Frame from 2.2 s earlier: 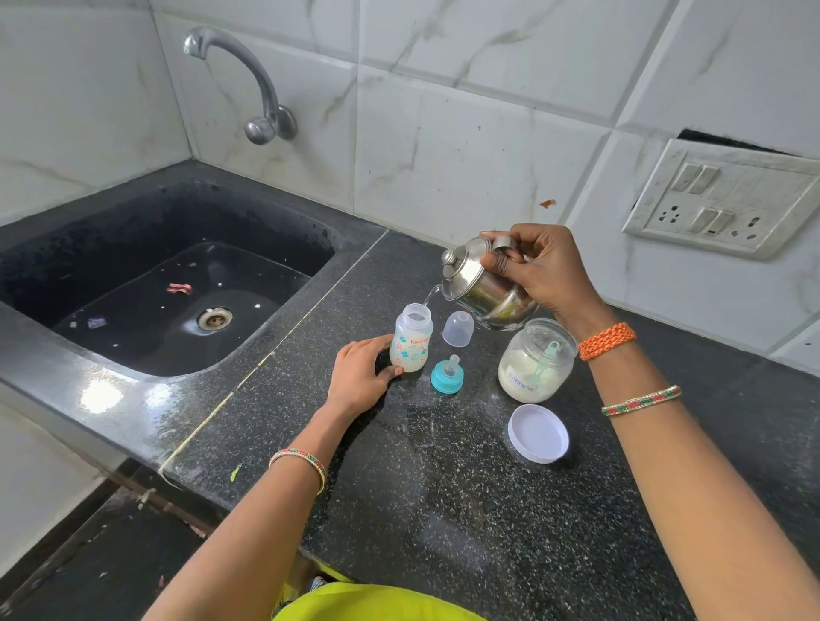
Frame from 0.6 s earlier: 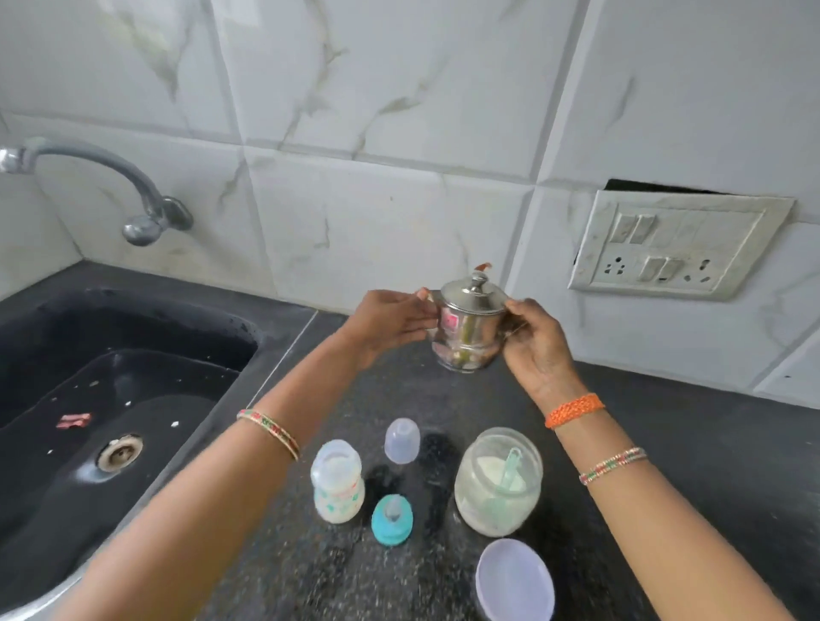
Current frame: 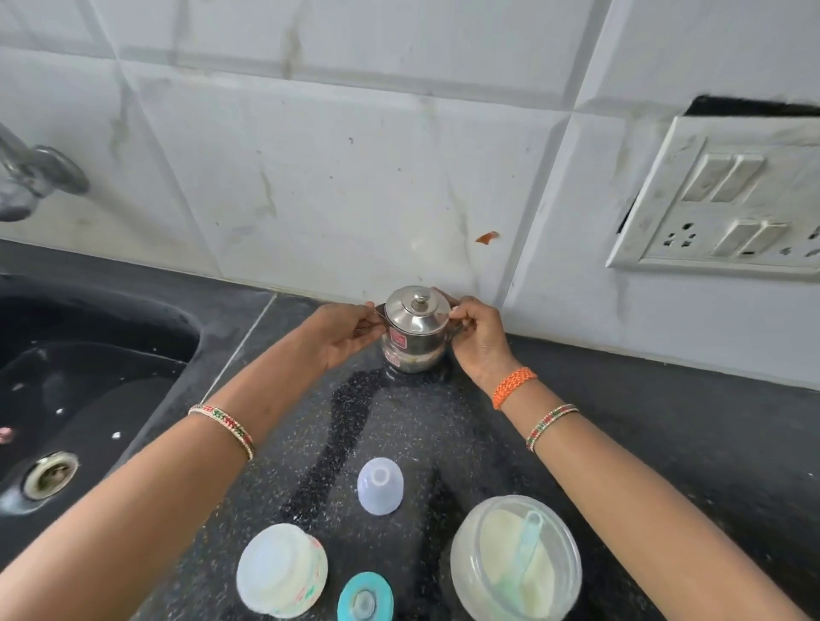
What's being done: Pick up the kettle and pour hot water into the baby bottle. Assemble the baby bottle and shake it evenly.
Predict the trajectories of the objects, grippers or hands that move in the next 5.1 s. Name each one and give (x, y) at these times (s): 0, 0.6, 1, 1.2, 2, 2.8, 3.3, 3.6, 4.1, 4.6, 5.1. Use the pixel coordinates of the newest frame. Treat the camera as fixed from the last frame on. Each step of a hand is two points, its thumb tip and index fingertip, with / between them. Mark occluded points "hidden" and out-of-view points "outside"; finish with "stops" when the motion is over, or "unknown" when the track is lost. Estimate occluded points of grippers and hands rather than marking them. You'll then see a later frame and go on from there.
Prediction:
small steel kettle: (416, 330) (392, 358) stops
printed baby bottle: (283, 571) (283, 571) (283, 573) (286, 567) (270, 585) (275, 590) (287, 582) (291, 577) (291, 571) (287, 579) (288, 577)
teal bottle ring with nipple: (365, 601) (365, 601) (362, 599) (349, 576) (275, 539) (279, 528) (280, 538) (272, 550) (272, 545) stops
left hand: (373, 315)/(379, 319) (244, 380)/(255, 375) outside/(280, 551) outside/(284, 569) outside/(283, 556) outside/(264, 515) (295, 613)/(275, 544) (295, 611)/(280, 538) stops
right hand: (448, 318)/(465, 321) (468, 440)/(446, 452) outside/(356, 581) (342, 602)/(351, 573) (225, 607)/(244, 516) (258, 596)/(218, 517) (283, 590)/(227, 549) outside/(244, 530) (285, 572)/(219, 586) (263, 599)/(249, 544) (245, 609)/(224, 523)

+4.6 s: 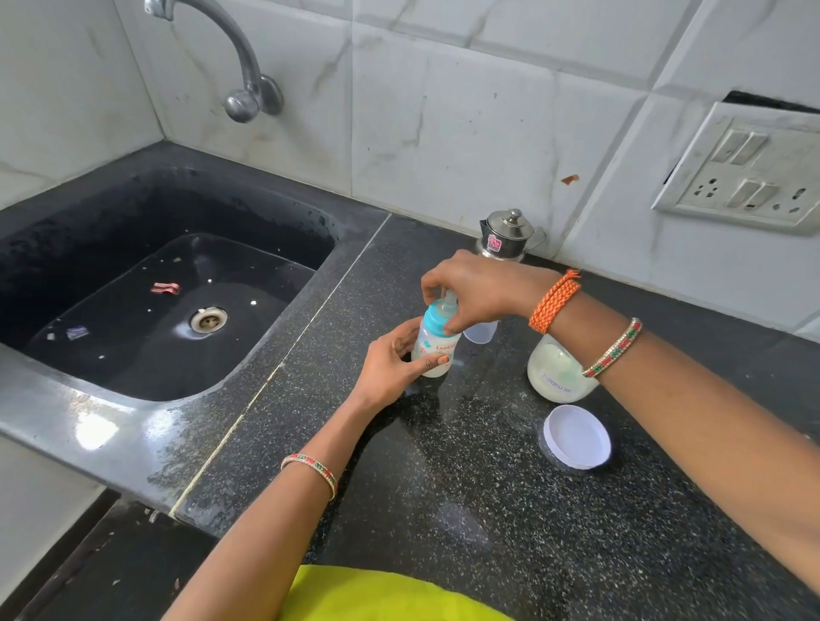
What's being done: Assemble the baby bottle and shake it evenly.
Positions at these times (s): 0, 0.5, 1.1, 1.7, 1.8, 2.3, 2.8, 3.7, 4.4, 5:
printed baby bottle: (434, 348) (435, 349) (435, 351) (460, 319) (481, 305) (479, 301) (447, 308) (426, 327) (453, 316) (539, 198)
teal bottle ring with nipple: (441, 316) (440, 316) (438, 321) (481, 255) (511, 225) (501, 241) (459, 280) (433, 302) (478, 281) (637, 117)
clear bottle cap: (480, 332) (480, 332) (480, 332) (480, 332) (480, 332) (480, 332) (484, 313) (433, 287) (485, 267) (651, 113)
left hand: (441, 359)/(433, 322) (441, 360)/(433, 323) (445, 360)/(437, 326) (471, 303)/(484, 299) (490, 277)/(526, 292) (512, 292)/(499, 275) (469, 316)/(446, 288) (451, 328)/(439, 306) (394, 311)/(401, 283) (435, 227)/(455, 218)
right hand: (443, 330)/(434, 305) (434, 332)/(420, 293) (442, 339)/(421, 317) (469, 280)/(425, 254) (483, 241)/(415, 227) (463, 231)/(465, 244) (478, 300)/(484, 294) (425, 294)/(430, 265) (445, 294)/(487, 248) (577, 148)/(677, 77)

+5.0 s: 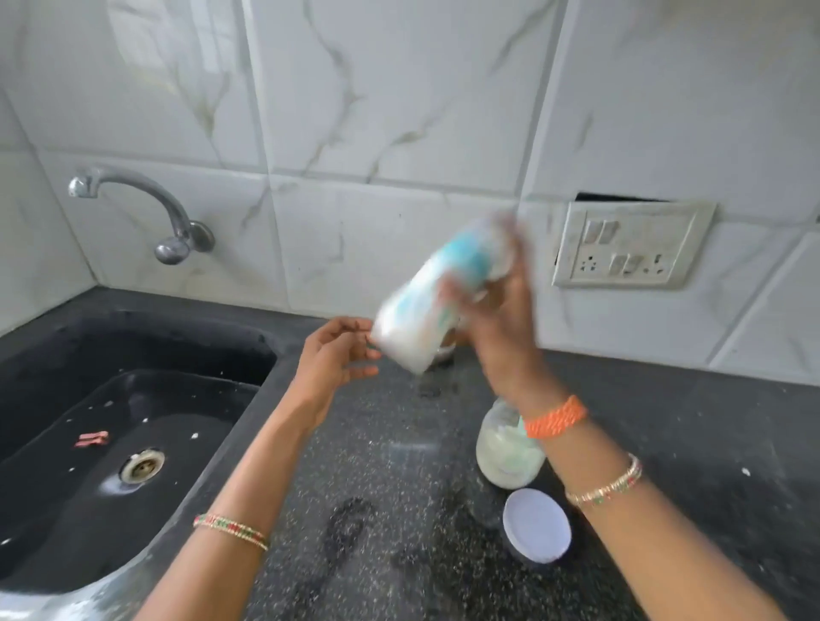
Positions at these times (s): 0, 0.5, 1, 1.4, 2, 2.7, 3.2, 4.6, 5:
printed baby bottle: (423, 318) (486, 233) (452, 305) (419, 351) (446, 335) (486, 319) (489, 316) (459, 344) (635, 258)
teal bottle ring with nipple: (466, 260) (551, 228) (507, 286) (443, 308) (491, 294) (550, 302) (561, 302) (503, 288) (731, 269)
clear bottle cap: (491, 243) (585, 226) (534, 281) (456, 288) (519, 275) (581, 298) (598, 300) (518, 263) (764, 277)
left hand: (356, 341)/(371, 331) (351, 326)/(374, 326) (391, 314)/(436, 350) (392, 328)/(394, 322) (371, 380)/(366, 371) (374, 463)/(352, 416) (375, 460)/(354, 418) (380, 320)/(401, 295) (400, 320)/(422, 305)
right hand: (442, 276)/(502, 216) (488, 229)/(567, 203) (470, 293)/(527, 260) (403, 350)/(468, 277) (460, 319)/(543, 257) (502, 302)/(520, 285) (491, 297)/(510, 283) (485, 286)/(506, 274) (631, 237)/(651, 230)

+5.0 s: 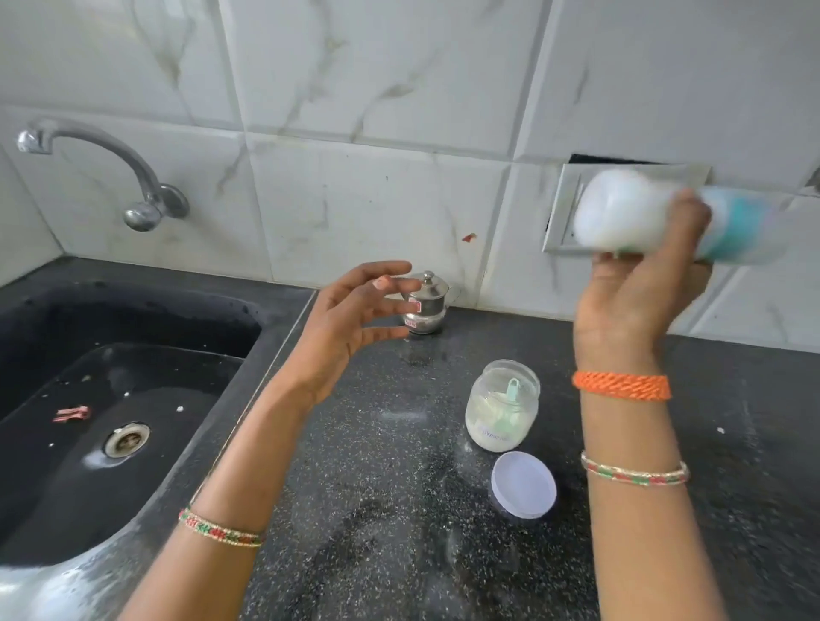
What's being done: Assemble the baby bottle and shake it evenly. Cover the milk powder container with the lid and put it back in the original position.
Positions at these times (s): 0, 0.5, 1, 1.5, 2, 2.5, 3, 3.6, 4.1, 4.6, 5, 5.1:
printed baby bottle: (637, 215) (530, 241) (440, 334) (535, 244) (438, 280) (386, 390) stops
teal bottle ring with nipple: (735, 225) (599, 213) (473, 283) (606, 259) (498, 255) (391, 357) (388, 362) stops
clear bottle cap: (769, 233) (631, 203) (488, 260) (630, 264) (525, 247) (393, 337) (391, 347) stops
clear milk powder jar: (502, 406) (502, 406) (502, 406) (502, 406) (502, 406) (502, 406) (502, 406) (502, 406) (502, 406) (525, 410) (521, 413) (517, 411)
lavender jar lid: (523, 484) (523, 484) (523, 484) (523, 484) (523, 484) (523, 484) (523, 484) (527, 494) (558, 390) (513, 382) (523, 384) (523, 384)
left hand: (390, 284)/(412, 269) (404, 288)/(413, 275) (449, 306)/(450, 278) (430, 311)/(405, 245) (367, 280)/(371, 257) (328, 380)/(320, 353) (341, 389)/(335, 359) (437, 446)/(444, 426) (503, 451)/(455, 383) (531, 430)/(489, 372) (529, 432)/(490, 381) (526, 432)/(487, 381)
right hand: (633, 193)/(651, 188) (550, 216)/(550, 219) (433, 302)/(453, 293) (560, 244)/(578, 255) (453, 269)/(479, 258) (371, 380)/(392, 339) (377, 371)/(393, 348) (494, 512)/(553, 485) (524, 414)/(553, 363) (521, 412)/(485, 353) (478, 386)/(523, 375) (474, 373)/(538, 384)

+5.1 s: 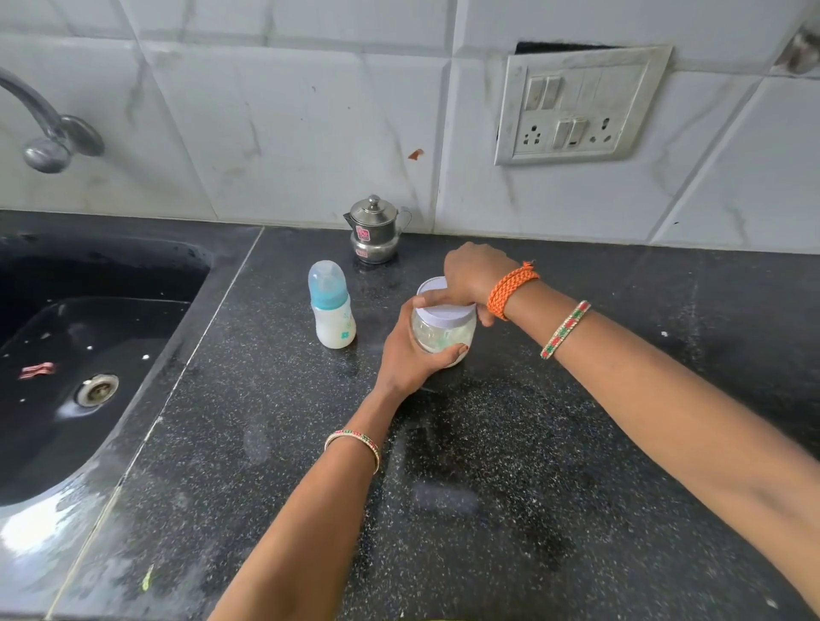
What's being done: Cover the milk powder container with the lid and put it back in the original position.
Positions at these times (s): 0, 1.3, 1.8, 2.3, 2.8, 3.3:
printed baby bottle: (334, 321) (334, 321) (334, 321) (334, 321) (347, 312) (386, 310)
teal bottle ring with nipple: (329, 294) (329, 294) (329, 294) (336, 290) (342, 285) (387, 283)
clear bottle cap: (327, 277) (327, 277) (327, 277) (333, 272) (339, 267) (387, 266)
clear milk powder jar: (443, 329) (441, 314) (446, 234) (434, 231) stops
lavender jar lid: (443, 301) (446, 275) (442, 209) stops
left hand: (465, 349)/(430, 304) (456, 353)/(417, 284) (423, 268)/(409, 243) (368, 233)/(375, 212) (275, 318)/(270, 311) (328, 310)/(329, 305)
right hand: (407, 296)/(470, 301) (429, 291)/(439, 261) (440, 227)/(431, 198) (418, 238)/(421, 205) (333, 323)/(350, 295) (364, 320)/(391, 286)

